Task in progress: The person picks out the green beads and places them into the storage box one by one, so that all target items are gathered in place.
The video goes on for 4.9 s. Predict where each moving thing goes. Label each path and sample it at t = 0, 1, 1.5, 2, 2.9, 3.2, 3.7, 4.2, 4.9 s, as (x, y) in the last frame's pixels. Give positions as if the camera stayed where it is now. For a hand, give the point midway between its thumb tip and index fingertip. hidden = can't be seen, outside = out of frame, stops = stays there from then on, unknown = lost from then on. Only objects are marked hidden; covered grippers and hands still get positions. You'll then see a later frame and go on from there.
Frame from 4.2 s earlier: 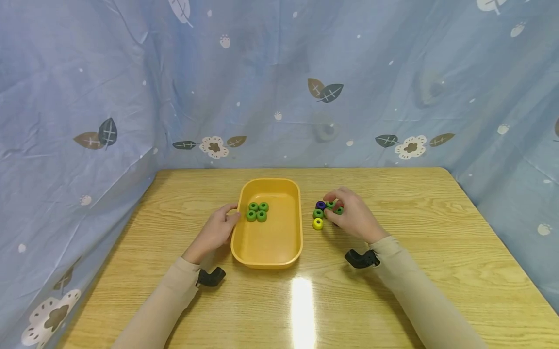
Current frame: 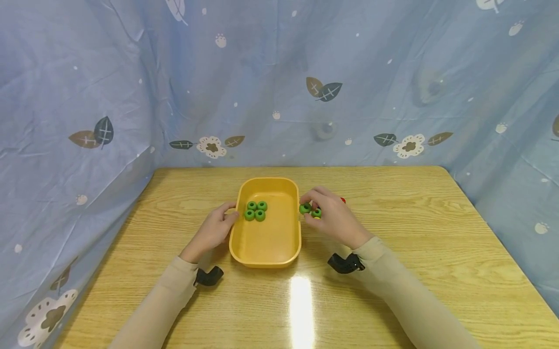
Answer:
green bead: (305, 207) (264, 201) (255, 207) (245, 224) (247, 258) (247, 257) (251, 227) stops
right hand: (304, 211) (260, 204) (249, 212) (247, 220) (247, 256) (247, 258) (248, 235) (249, 228) (255, 208)

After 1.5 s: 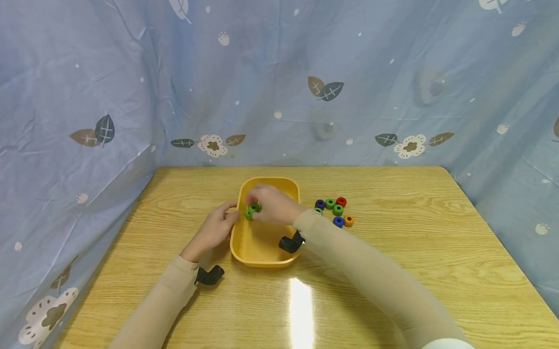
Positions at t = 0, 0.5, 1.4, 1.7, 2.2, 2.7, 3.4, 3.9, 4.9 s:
green bead: (256, 207) (247, 223) (248, 257) (248, 256) (252, 227) stops
right hand: (250, 211) (248, 219) (248, 256) (248, 257) (250, 234) (250, 227) (256, 207) (273, 204) (328, 198)

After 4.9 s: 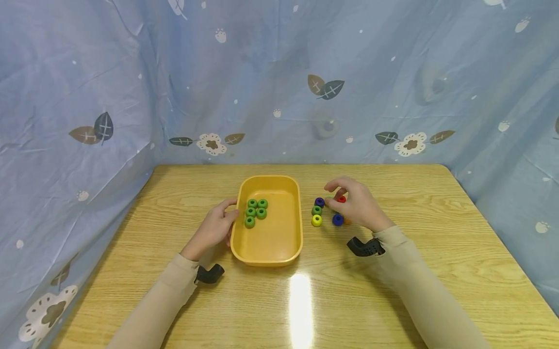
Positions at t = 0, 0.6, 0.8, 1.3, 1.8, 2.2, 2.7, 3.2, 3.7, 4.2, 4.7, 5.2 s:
green bead: (336, 207) (336, 207) (336, 207) (338, 207) (337, 207) (338, 206) (334, 201) (324, 202) (305, 205) (282, 205) (266, 204) (260, 209)
right hand: (327, 196) (338, 201) (337, 205) (337, 207) (336, 208) (336, 207) (333, 202) (323, 205) (304, 208) (280, 207) (262, 206) (255, 214)

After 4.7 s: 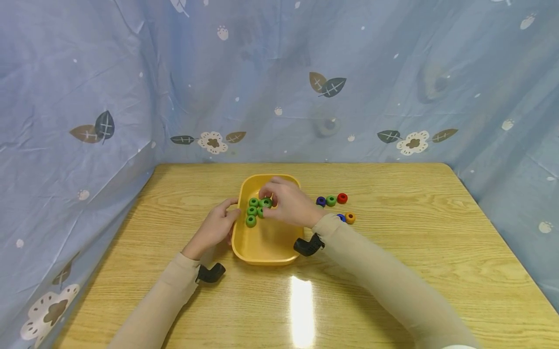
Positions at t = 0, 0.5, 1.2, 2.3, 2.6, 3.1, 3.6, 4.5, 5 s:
green bead: (266, 203) (261, 208) (260, 218) (260, 216) (261, 221) stops
right hand: (263, 205) (256, 213) (257, 223) (257, 221) (260, 208) (277, 202) (299, 200) (326, 194) (326, 199)

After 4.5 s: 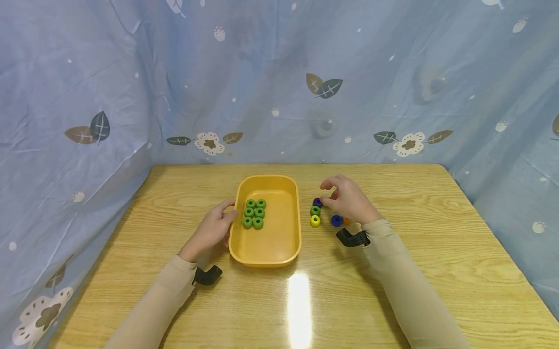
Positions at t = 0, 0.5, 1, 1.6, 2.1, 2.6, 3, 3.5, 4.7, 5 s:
green bead: (328, 201) (328, 201) (328, 200) (329, 202) (328, 203) (325, 197) (311, 198) (293, 207) (250, 222) (248, 225)
right hand: (323, 195) (323, 200) (323, 202) (325, 204) (325, 204) (321, 199) (310, 199) (292, 210) (246, 228) (247, 230)

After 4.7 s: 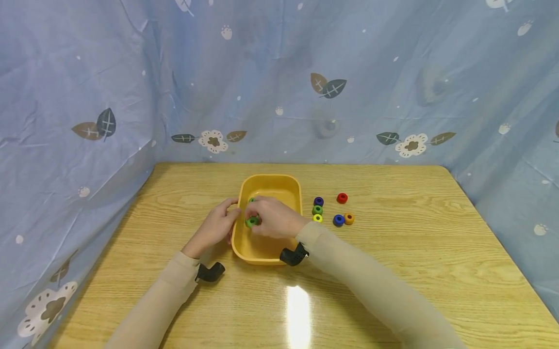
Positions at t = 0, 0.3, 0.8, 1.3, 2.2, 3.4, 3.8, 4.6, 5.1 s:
right hand: (250, 226) (250, 228) (248, 231) (249, 231) (255, 213) (310, 200) (315, 203) (313, 207) (313, 210)

